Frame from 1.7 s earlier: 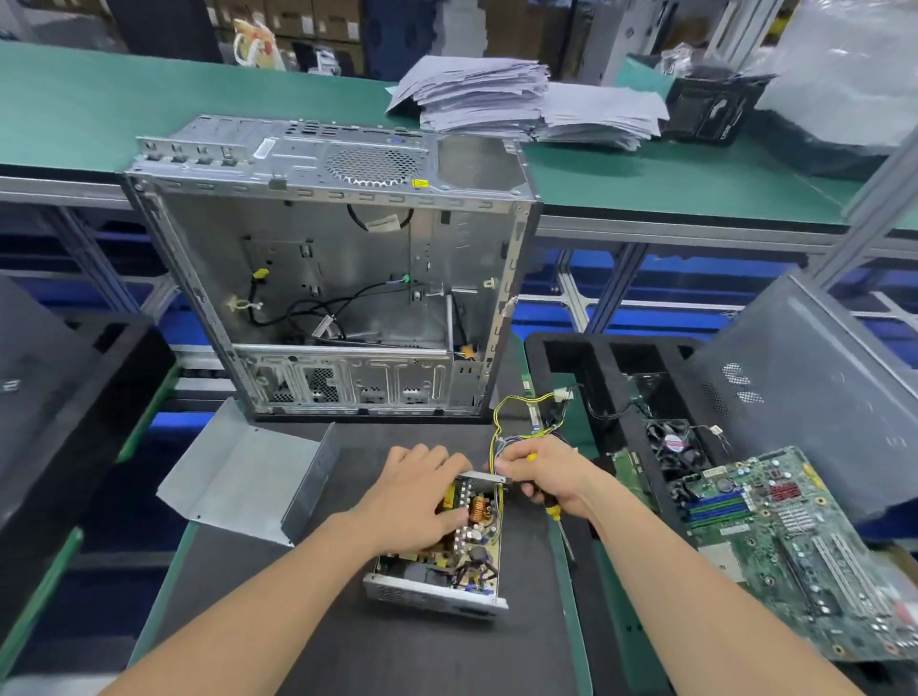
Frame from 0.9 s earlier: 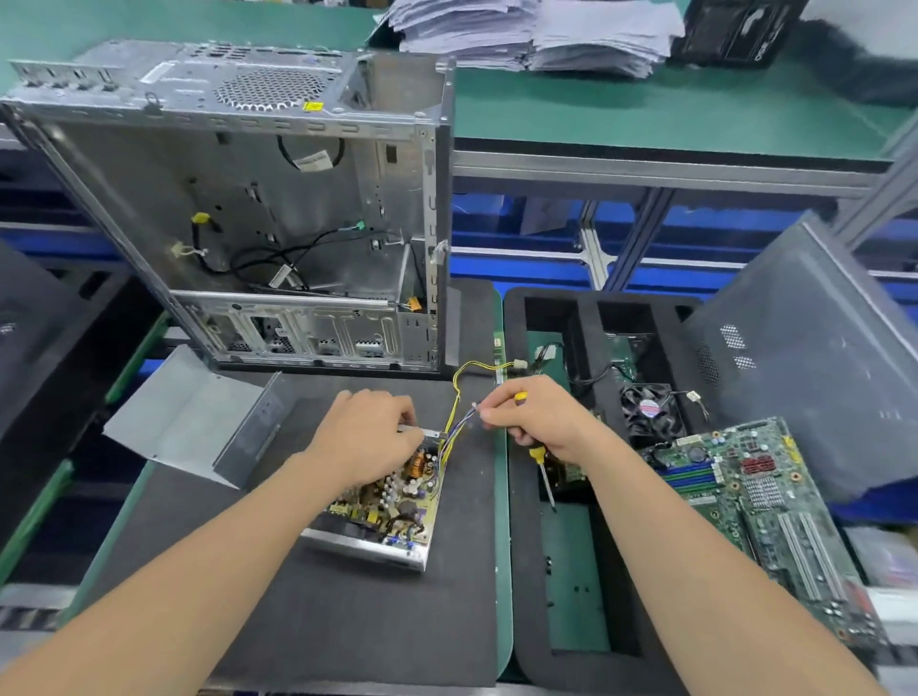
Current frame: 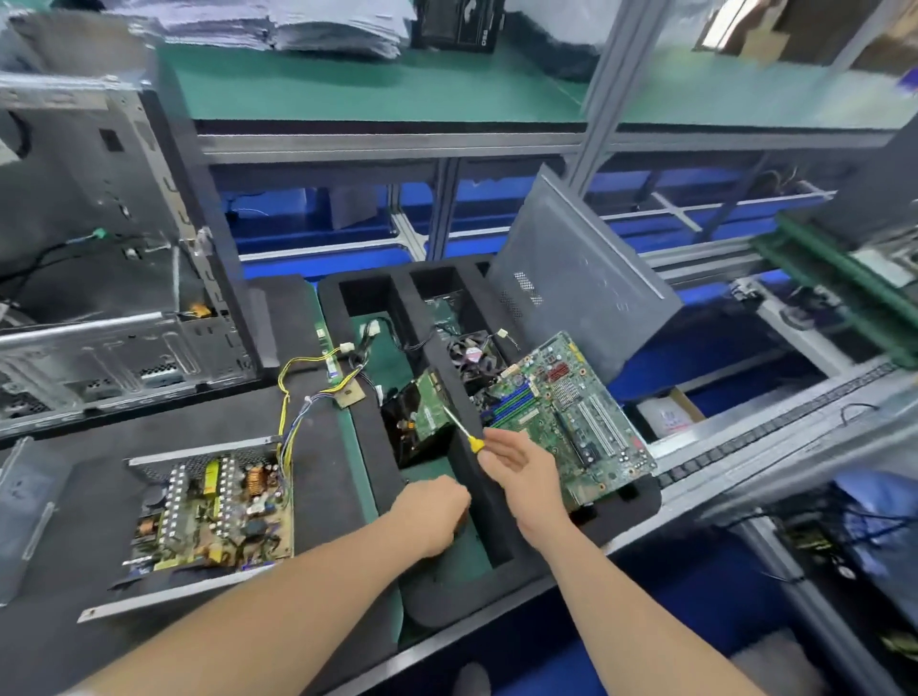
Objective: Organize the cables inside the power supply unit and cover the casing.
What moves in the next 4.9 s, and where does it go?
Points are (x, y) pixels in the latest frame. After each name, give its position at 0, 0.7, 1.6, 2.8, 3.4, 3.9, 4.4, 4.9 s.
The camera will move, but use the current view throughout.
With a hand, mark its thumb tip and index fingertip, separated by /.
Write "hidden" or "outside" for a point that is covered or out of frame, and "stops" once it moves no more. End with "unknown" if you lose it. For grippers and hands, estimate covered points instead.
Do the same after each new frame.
yellow-handled screwdriver: (475, 443) (480, 441) (478, 439) (152, 404) (147, 399) (144, 387) (167, 389) (169, 388)
small screw: hidden hidden hidden (88, 408) (105, 409) (62, 408) (77, 418) (87, 415)
left hand: (437, 517)/(449, 509) (454, 518)/(460, 518) (456, 503)/(453, 504) (66, 414)/(101, 404) (94, 408)/(119, 405) (56, 411)/(119, 413) (131, 524)/(128, 503) (154, 480)/(161, 438)
right hand: (483, 454)/(485, 435) (490, 449)/(480, 438) (486, 447)/(477, 439) (166, 407)/(163, 398) (158, 405)/(151, 395) (159, 385)/(146, 378) (179, 386)/(174, 380) (179, 385)/(178, 377)

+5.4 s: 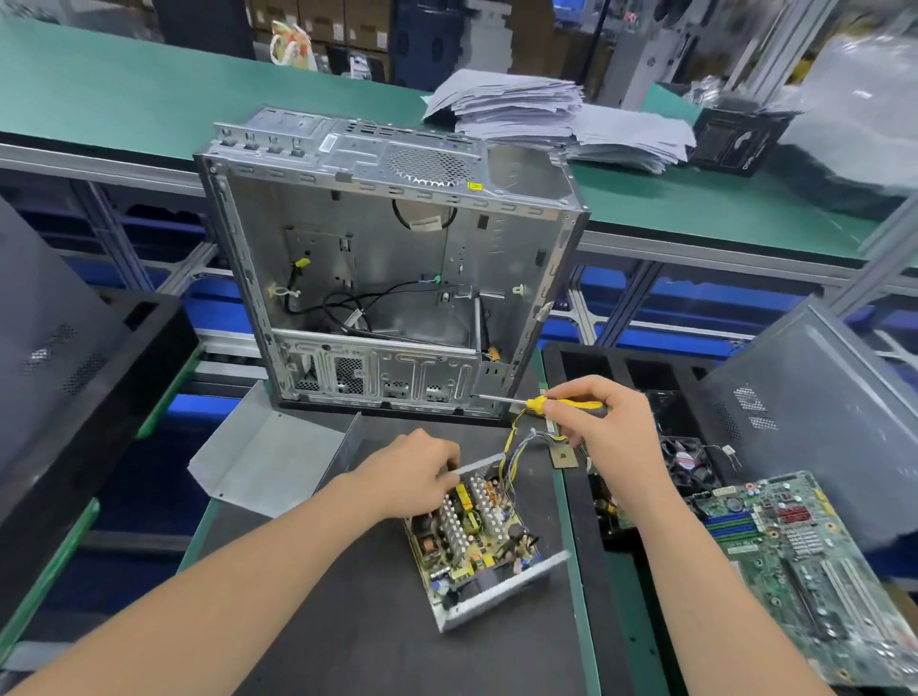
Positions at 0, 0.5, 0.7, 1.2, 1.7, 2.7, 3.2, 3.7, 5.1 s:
open power supply unit: (476, 538) (490, 544) (487, 545) (490, 552) (482, 558) (482, 561) (482, 561) (482, 561) (496, 570)
yellow-handled screwdriver: (536, 405) (561, 402) (585, 412) (602, 415) (606, 406) (667, 407) (655, 393) (585, 386) (547, 431)
power supply cable bundle: (519, 442) (519, 442) (519, 442) (510, 424) (491, 433) (479, 425) (528, 387) (390, 443) (387, 453)
small screw: (478, 396) (499, 389) (521, 393) (538, 393) (544, 383) (606, 374) (594, 360) (520, 365) (485, 416)
left hand: (457, 472)/(452, 470) (493, 438)/(472, 469) (502, 426)/(511, 447) (495, 444)/(483, 460) (486, 446)/(478, 459) (540, 441)/(540, 431) (546, 402)/(531, 405) (396, 392)/(404, 392) (425, 606)/(465, 491)
right hand: (546, 403)/(549, 398) (570, 403)/(574, 398) (592, 411)/(598, 407) (612, 416)/(615, 411) (614, 407)/(618, 403) (675, 408)/(680, 406) (665, 398)/(668, 392) (597, 390)/(596, 384) (558, 432)/(557, 428)

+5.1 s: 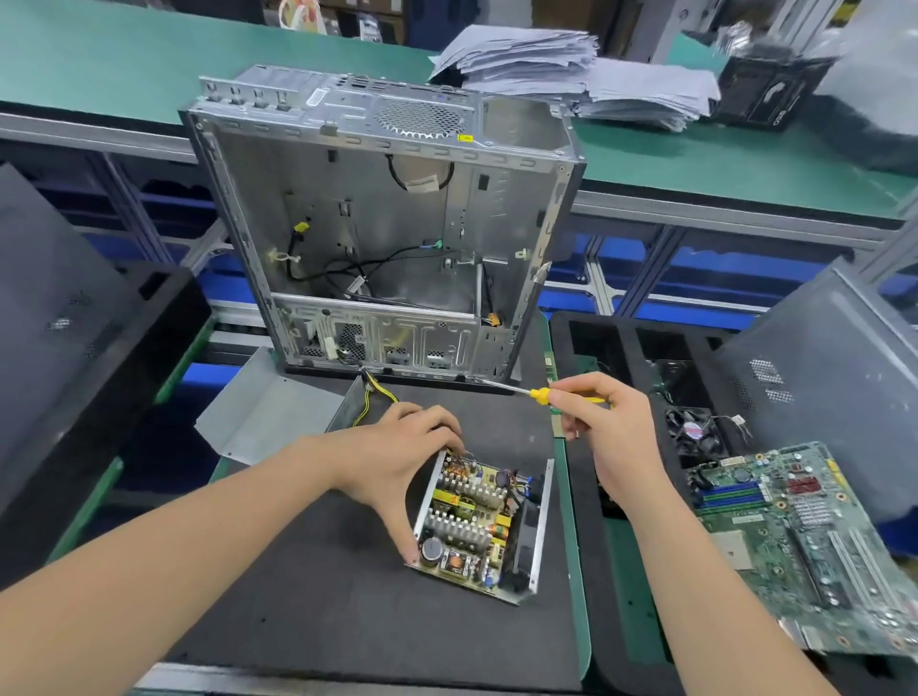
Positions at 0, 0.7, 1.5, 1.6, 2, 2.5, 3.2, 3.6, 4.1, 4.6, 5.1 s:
open power supply unit: (478, 524) (499, 483) (469, 526) stops
yellow-handled screwdriver: (541, 395) (564, 412) (484, 474) (480, 477) (469, 480) (457, 484) (449, 487) (451, 475) (450, 484) (453, 466) (455, 461)
small screw: (479, 379) (499, 405) hidden hidden hidden hidden hidden hidden hidden hidden hidden
left hand: (415, 559)/(461, 454) (432, 483)/(444, 434) (445, 530)/(423, 493) (445, 528)/(421, 496) (446, 527)/(422, 504) (445, 527)/(422, 505) (443, 516)/(421, 503) stops
right hand: (552, 395)/(552, 391) (575, 410)/(576, 408) (489, 473)/(484, 473) (486, 475)/(477, 475) (475, 483)/(465, 483) (460, 488)/(452, 488) (442, 490)/(438, 480) (436, 486)/(449, 463) (432, 470)/(463, 446) (436, 467)/(457, 443) (436, 467)/(449, 458)

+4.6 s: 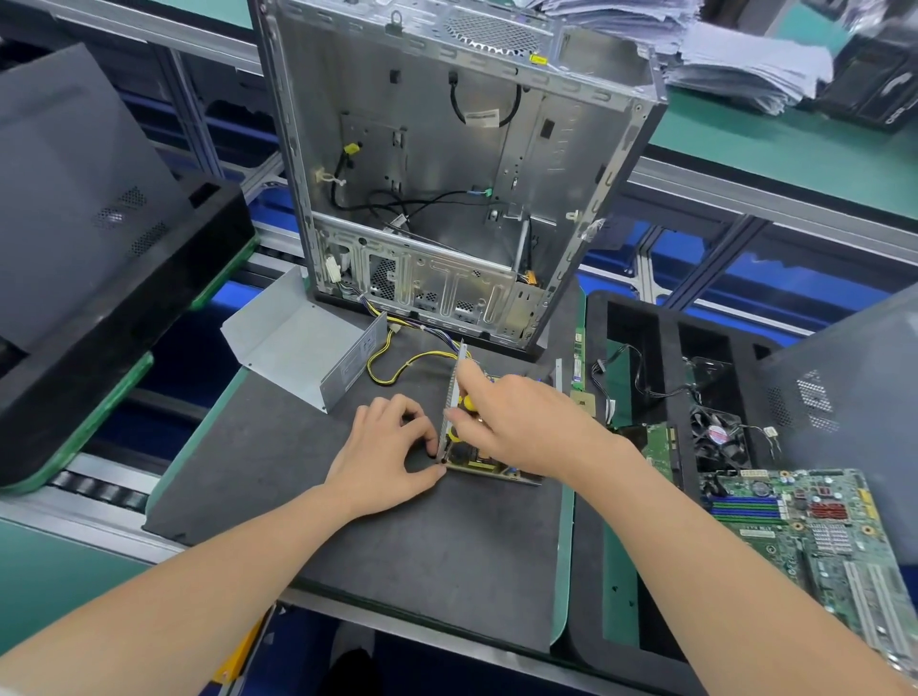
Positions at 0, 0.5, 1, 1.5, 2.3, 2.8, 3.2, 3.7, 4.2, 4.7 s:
yellow-handled screwdriver: (463, 410) (466, 406) (461, 425) (469, 421) (474, 425) (495, 420) (511, 422) (584, 349) (583, 354) (566, 370)
small screw: hidden hidden hidden hidden hidden hidden (467, 453) (499, 348) (499, 349) (483, 376)
left hand: (442, 468)/(426, 452) (447, 462)/(427, 453) (442, 466)/(427, 455) (441, 467)/(428, 457) (441, 467)/(428, 458) (445, 468)/(427, 459) (427, 469)/(422, 457) (484, 385)/(486, 345) (483, 356)/(489, 351) (468, 380)/(475, 378)
right hand: (446, 408)/(472, 389) (446, 407)/(460, 403) (455, 433)/(461, 422) (451, 426)/(477, 413) (450, 407)/(479, 409) (474, 400)/(500, 406) (517, 374)/(537, 400) (615, 315)/(618, 359) (615, 320)/(617, 361) (606, 333)/(602, 369)

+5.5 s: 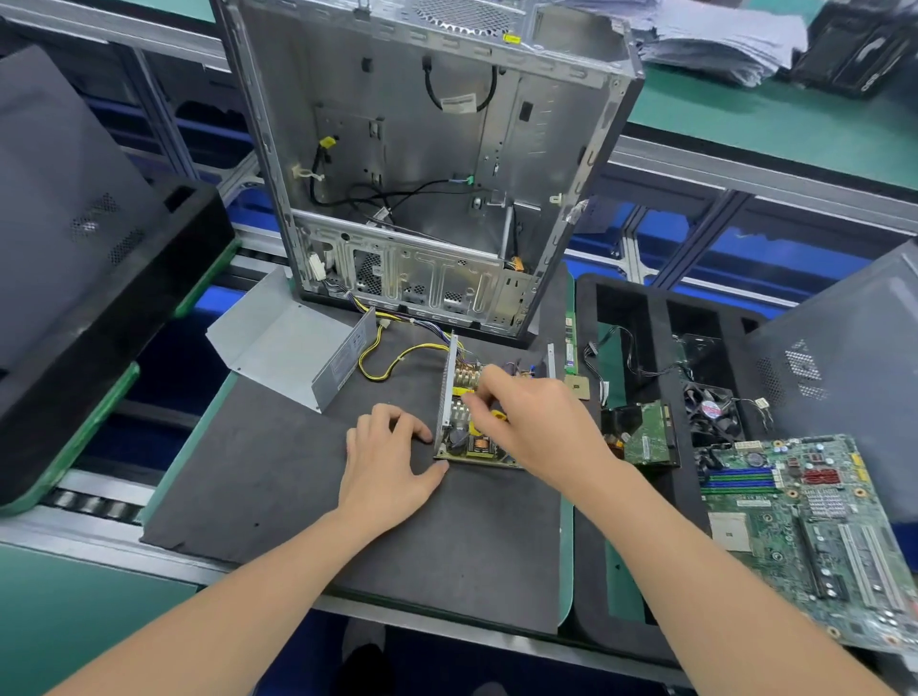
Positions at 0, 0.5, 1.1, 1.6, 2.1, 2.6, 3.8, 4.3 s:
yellow-handled screwdriver: (485, 416) (470, 416) (466, 417) (460, 413) (460, 419) (450, 426) (466, 417) (474, 416)
right hand: (468, 392)/(494, 399) (452, 396)/(478, 401) (451, 400)/(477, 405) (435, 412)/(457, 404) (440, 403)/(474, 397) (425, 395)/(460, 381) (470, 422)/(478, 407) (476, 417)/(486, 402)

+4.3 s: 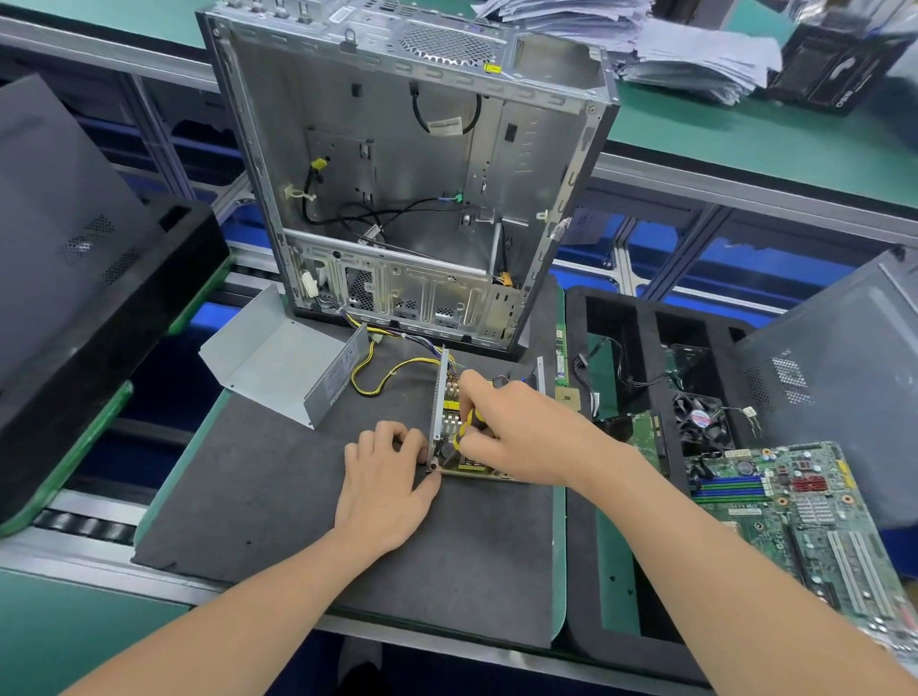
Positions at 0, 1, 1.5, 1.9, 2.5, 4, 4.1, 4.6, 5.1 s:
yellow-handled screwdriver: (463, 431) (455, 439) (457, 442) (450, 441) (448, 412) (450, 427) (450, 433) (459, 443) (457, 448)
left hand: (431, 473)/(414, 466) (431, 475)/(416, 466) (430, 469)/(415, 466) (432, 472)/(417, 465) (451, 451)/(448, 427) (450, 448)/(450, 425) (444, 452)/(447, 422) (438, 476)/(427, 449) (434, 474)/(424, 451)
right hand: (466, 431)/(475, 416) (459, 446)/(468, 429) (465, 449)/(469, 432) (450, 443)/(470, 423) (415, 416)/(485, 420) (452, 415)/(444, 409) (463, 415)/(447, 411) (463, 435)/(460, 426) (463, 444)/(455, 436)

